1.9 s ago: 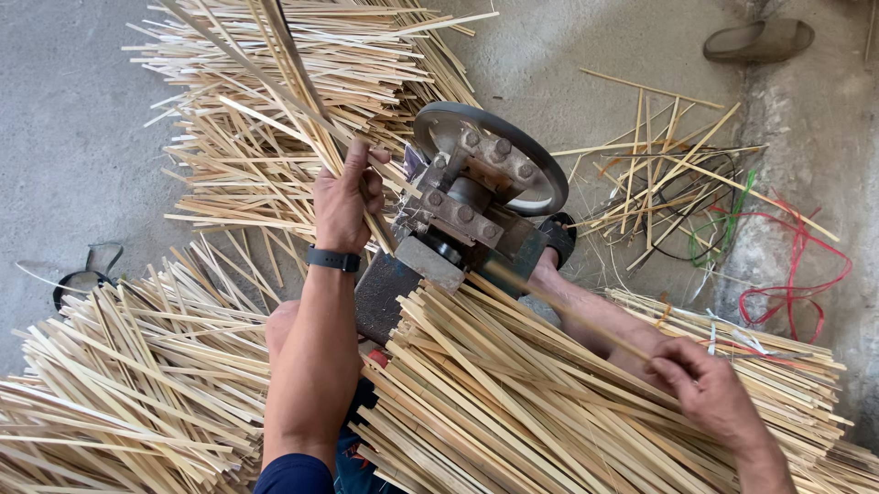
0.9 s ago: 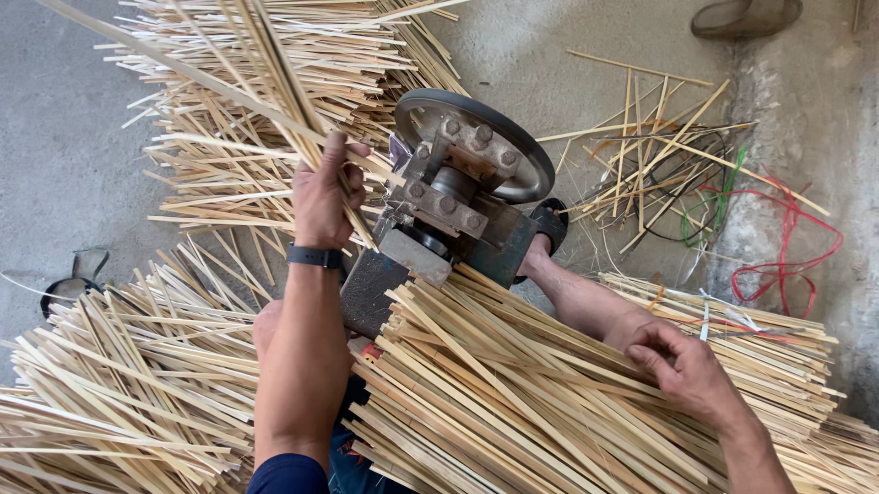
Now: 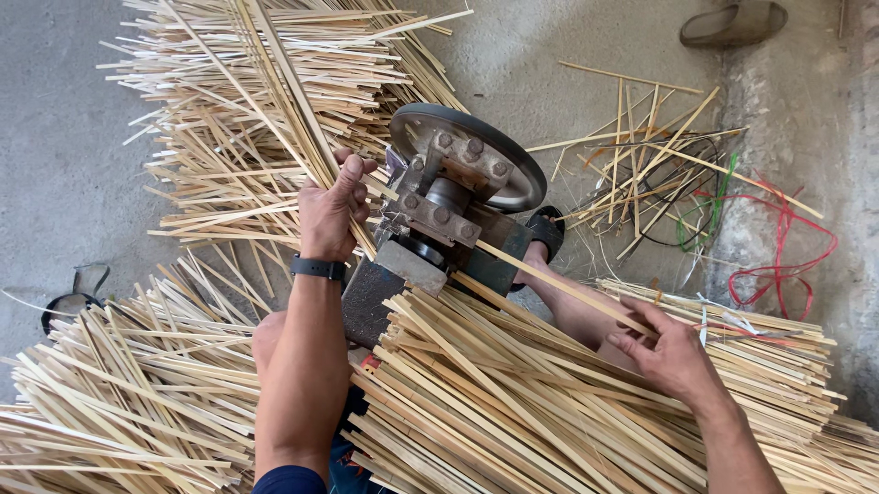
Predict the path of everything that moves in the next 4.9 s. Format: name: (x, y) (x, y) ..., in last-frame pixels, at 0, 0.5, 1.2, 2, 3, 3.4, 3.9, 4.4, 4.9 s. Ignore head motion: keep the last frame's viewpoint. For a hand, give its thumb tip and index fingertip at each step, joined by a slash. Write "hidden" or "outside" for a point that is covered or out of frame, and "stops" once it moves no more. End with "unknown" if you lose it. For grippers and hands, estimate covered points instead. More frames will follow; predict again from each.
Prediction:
bundle of bamboo strips: (299, 123) (292, 119) (252, 126) (290, 126) (251, 125) (295, 111) (244, 119) (277, 117) (274, 121)
thin bamboo strip: (556, 281) (221, 99) hidden hidden hidden hidden hidden hidden hidden
thin bamboo strip: hidden hidden hidden hidden (570, 284) (308, 136) hidden hidden hidden
thin bamboo strip: hidden hidden hidden hidden hidden hidden (598, 323) (546, 277) (213, 98)
left hand: (350, 159)/(348, 154) (330, 148)/(338, 154) (302, 148)/(318, 151) (344, 157)/(338, 148) (301, 150)/(316, 164) (351, 148)/(359, 155) (297, 143)/(314, 153) (339, 159)/(331, 151) (317, 147)/(325, 152)
right hand: (612, 342)/(616, 312) (649, 363)/(642, 350) (639, 371)/(644, 363) (626, 340)/(630, 314) (617, 321)/(620, 305) (619, 373)/(621, 371) (639, 354)/(630, 344) (599, 309)/(596, 296) (615, 359)/(609, 348)

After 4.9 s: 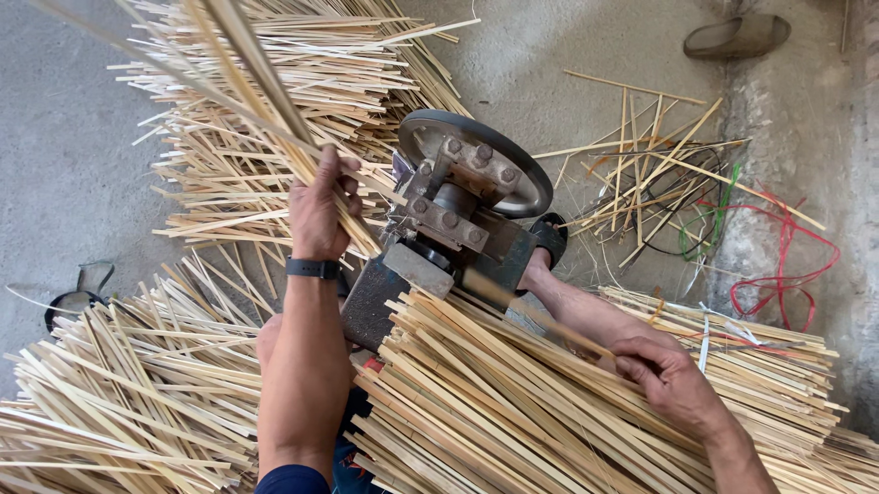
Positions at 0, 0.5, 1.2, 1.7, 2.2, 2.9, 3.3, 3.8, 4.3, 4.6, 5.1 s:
bundle of bamboo strips: (286, 123) (282, 128) (252, 122) (294, 120) (268, 114) (219, 113) (300, 113) (206, 117) (278, 115) (222, 114) (287, 124)
thin bamboo strip: (577, 339) (558, 285) hidden hidden hidden hidden hidden hidden hidden hidden hidden
thin bamboo strip: hidden hidden (613, 316) (481, 247) hidden hidden hidden hidden hidden hidden hidden
thin bamboo strip: hidden hidden hidden hidden (591, 351) (587, 303) (367, 178) hidden hidden hidden hidden
thin bamboo strip: hidden hidden hidden hidden hidden hidden hidden (570, 292) (249, 103) hidden hidden
thin bamboo strip: hidden hidden hidden hidden hidden hidden hidden hidden hidden (619, 346) (567, 294)
left hand: (327, 150)/(334, 155) (339, 158)/(332, 154) (307, 148)/(312, 153) (348, 154)/(342, 152) (321, 148)/(318, 141) (291, 147)/(304, 153) (351, 156)/(346, 151) (276, 149)/(285, 157) (336, 154)/(330, 145) (286, 148)/(294, 150) (351, 162)/(339, 150)
right hand: (618, 365)/(611, 355) (597, 325)/(597, 304) (669, 348)/(669, 341) (590, 368)/(592, 345) (641, 375)/(646, 370) (634, 343)/(644, 326) (609, 356)/(609, 350) (610, 330)/(608, 315) (616, 362)/(615, 351) (678, 372)/(677, 358) (626, 349)/(631, 320)

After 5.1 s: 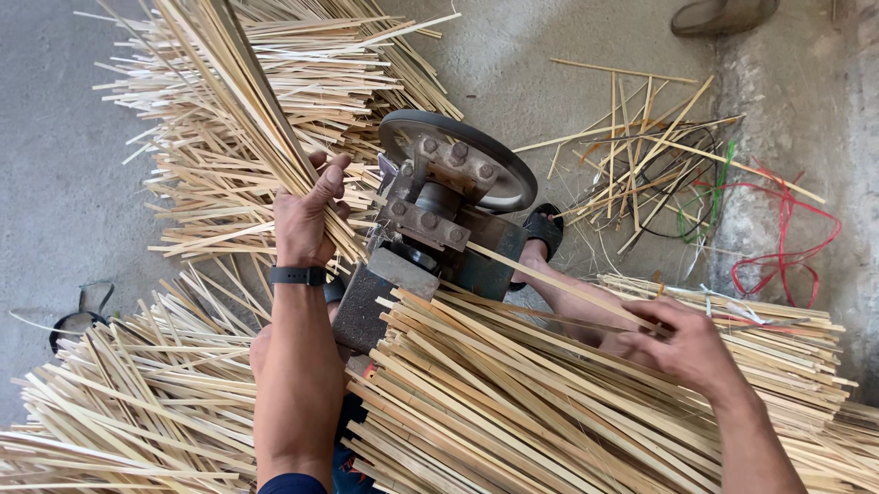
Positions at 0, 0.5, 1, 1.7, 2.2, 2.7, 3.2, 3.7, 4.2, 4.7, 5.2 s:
bundle of bamboo strips: (268, 130) (240, 131) (258, 125) (225, 130) (262, 124) (230, 131) (274, 129) (242, 130) (258, 124) (251, 134) (251, 124)
thin bamboo strip: (563, 285) (192, 116) hidden hidden hidden hidden hidden hidden hidden hidden hidden
thin bamboo strip: hidden (618, 302) (373, 193) hidden hidden hidden hidden hidden hidden hidden hidden
thin bamboo strip: hidden hidden hidden (557, 280) (273, 135) hidden hidden hidden hidden hidden hidden
thin bamboo strip: hidden hidden hidden hidden (569, 316) (551, 280) (230, 111) hidden hidden hidden hidden
thin bamboo strip: hidden hidden hidden hidden hidden hidden (591, 320) (549, 277) (221, 111) hidden hidden
thin bamboo strip: hidden hidden hidden hidden hidden hidden hidden hidden (580, 334) (565, 285) (199, 108)
left hand: (335, 164)/(323, 154) (287, 154)/(299, 156) (327, 163)/(322, 155) (285, 159)/(289, 154) (321, 157)/(317, 146) (294, 160)/(286, 152) (330, 161)/(333, 163) (312, 160)/(303, 155) (319, 157)/(319, 149) (315, 160)/(303, 150) (309, 157)/(309, 151)
right hand: (624, 338)/(628, 308) (680, 339)/(680, 327) (594, 357)/(602, 342) (613, 316)/(616, 304) (613, 341)/(608, 330) (596, 311)/(594, 298) (627, 343)/(619, 339) (603, 315)/(603, 297) (623, 355)/(619, 347) (631, 323)/(630, 307) (628, 357)/(621, 348)

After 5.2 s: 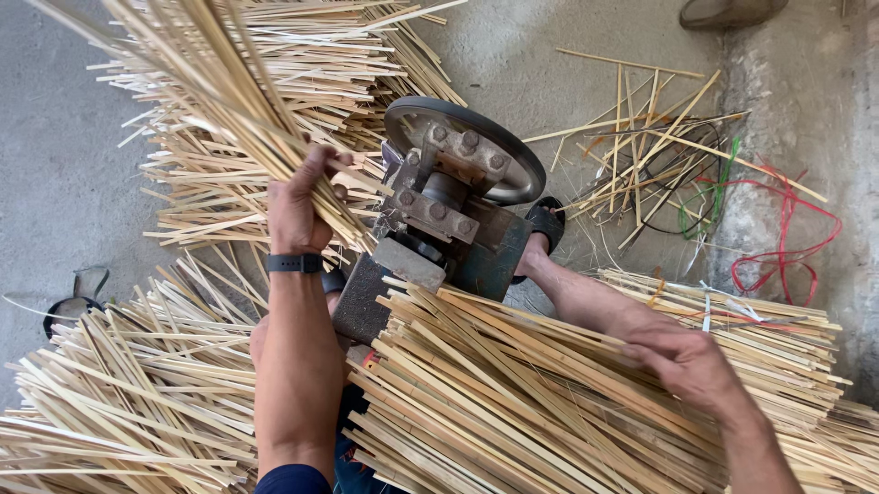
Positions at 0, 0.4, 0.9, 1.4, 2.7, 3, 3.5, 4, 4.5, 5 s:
bundle of bamboo strips: (258, 117) (233, 118) (272, 114) (249, 113) (277, 117) (279, 108) (198, 117) (234, 111) (256, 112) (231, 115)
thin bamboo strip: hidden (579, 286) (225, 95) hidden hidden hidden hidden hidden hidden hidden
thin bamboo strip: hidden hidden (577, 326) (570, 283) hidden hidden hidden hidden hidden hidden
thin bamboo strip: hidden hidden hidden hidden (607, 301) (476, 234) hidden hidden hidden hidden
thin bamboo strip: hidden hidden hidden hidden hidden hidden (623, 326) (571, 288) (212, 100) hidden
thin bamboo strip: hidden hidden hidden hidden hidden hidden hidden hidden (605, 326) (573, 284)
left hand: (316, 151)/(316, 145) (307, 151)/(293, 146) (339, 155)/(344, 156) (321, 151)/(305, 139) (348, 162)/(331, 137) (345, 155)/(351, 154) (268, 142)/(275, 142) (312, 153)/(312, 144) (325, 154)/(325, 149) (307, 156)/(294, 140)
right hand: (632, 357)/(625, 349) (643, 329)/(646, 312) (613, 344)/(610, 333) (626, 330)/(631, 308) (683, 340)/(682, 330) (593, 349)/(608, 335) (681, 358)/(678, 342) (615, 325)/(615, 304) (651, 348)/(647, 335) (640, 319)/(636, 310)

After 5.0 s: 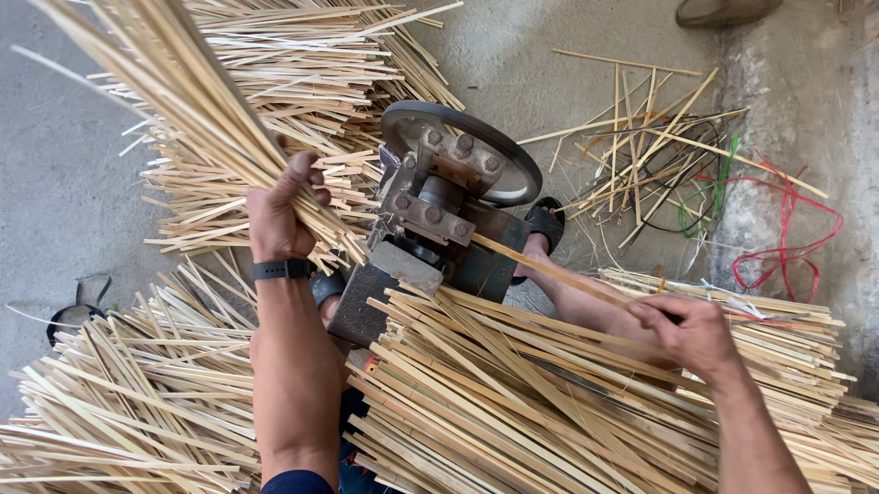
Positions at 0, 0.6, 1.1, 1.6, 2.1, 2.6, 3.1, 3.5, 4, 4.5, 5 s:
bundle of bamboo strips: (222, 121) (243, 122) (209, 123) (233, 125) (224, 122) (265, 120) (216, 124) (259, 126) (194, 130) (254, 117) (221, 124)
thin bamboo strip: (570, 280) (209, 111) hidden hidden hidden hidden hidden hidden hidden hidden hidden
thin bamboo strip: hidden (598, 330) (565, 280) (206, 118) hidden hidden hidden hidden hidden hidden hidden
dark bamboo strip: hidden hidden hidden (592, 330) (581, 290) (230, 100) hidden hidden hidden hidden hidden
thin bamboo strip: hidden hidden hidden hidden hidden hidden (565, 277) (293, 146) hidden hidden hidden
thin bamboo strip: hidden hidden hidden hidden hidden hidden hidden hidden (618, 299) (466, 239) hidden
left hand: (299, 159)/(287, 144) (312, 155)/(323, 154) (298, 160)/(287, 152) (309, 155)/(316, 152) (310, 159)/(298, 150) (340, 161)/(348, 156) (295, 159)/(289, 145) (334, 166)/(340, 157) (277, 157)/(278, 156) (334, 173)/(322, 150) (298, 157)/(307, 158)
right hand: (637, 313)/(633, 305) (640, 345)/(637, 336) (614, 323)/(616, 301) (634, 345)/(630, 332) (634, 326)/(635, 308) (607, 347)/(609, 340) (631, 318)/(630, 306) (595, 350)/(598, 345) (682, 336)/(679, 327) (589, 337)/(599, 314) (694, 353)/(695, 342)

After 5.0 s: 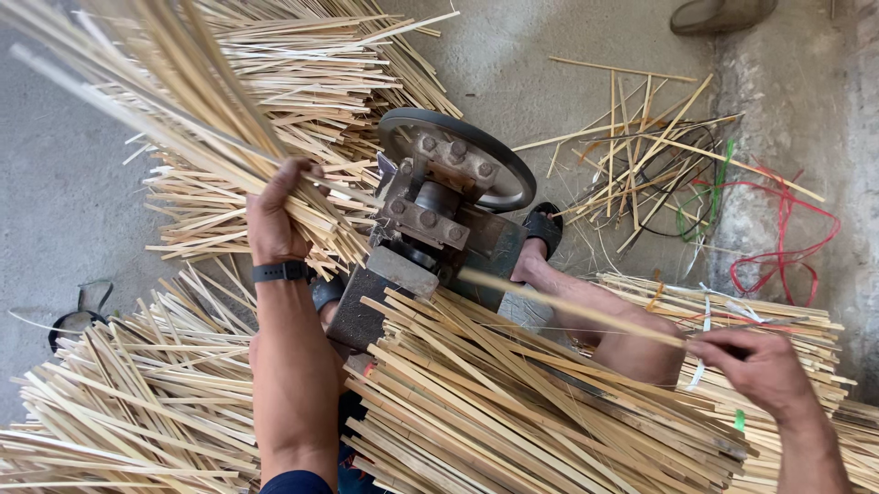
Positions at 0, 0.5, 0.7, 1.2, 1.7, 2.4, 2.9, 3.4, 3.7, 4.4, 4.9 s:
bundle of bamboo strips: (220, 130) (247, 128) (255, 125) (221, 123) (217, 130) (241, 117) (201, 124) (244, 120) (264, 138) outside outside
thin bamboo strip: (618, 324) (592, 293) (474, 240) hidden hidden hidden hidden hidden hidden hidden hidden
thin bamboo strip: hidden hidden hidden hidden (620, 306) (490, 251) hidden hidden hidden hidden hidden
thin bamboo strip: hidden hidden hidden hidden hidden hidden (608, 313) (549, 279) hidden hidden hidden
left hand: (296, 162)/(304, 163) (328, 173)/(324, 162) (332, 181)/(325, 161) (300, 162)/(309, 161) (299, 167)/(300, 163) (324, 172)/(318, 158) (278, 164)/(290, 162) (323, 175)/(313, 157) (325, 173)/(334, 151) (107, 462)/(16, 493) (180, 476)/outside
right hand: (693, 353)/(694, 342) (656, 328)/(656, 316) (608, 341)/(616, 318) (608, 353)/(605, 345) (697, 349)/(697, 336) (612, 343)/(618, 313) (668, 341)/(666, 330) (612, 323)/(615, 309) (578, 354)/(577, 346) (562, 320)/(560, 313) (588, 318)/(584, 304)

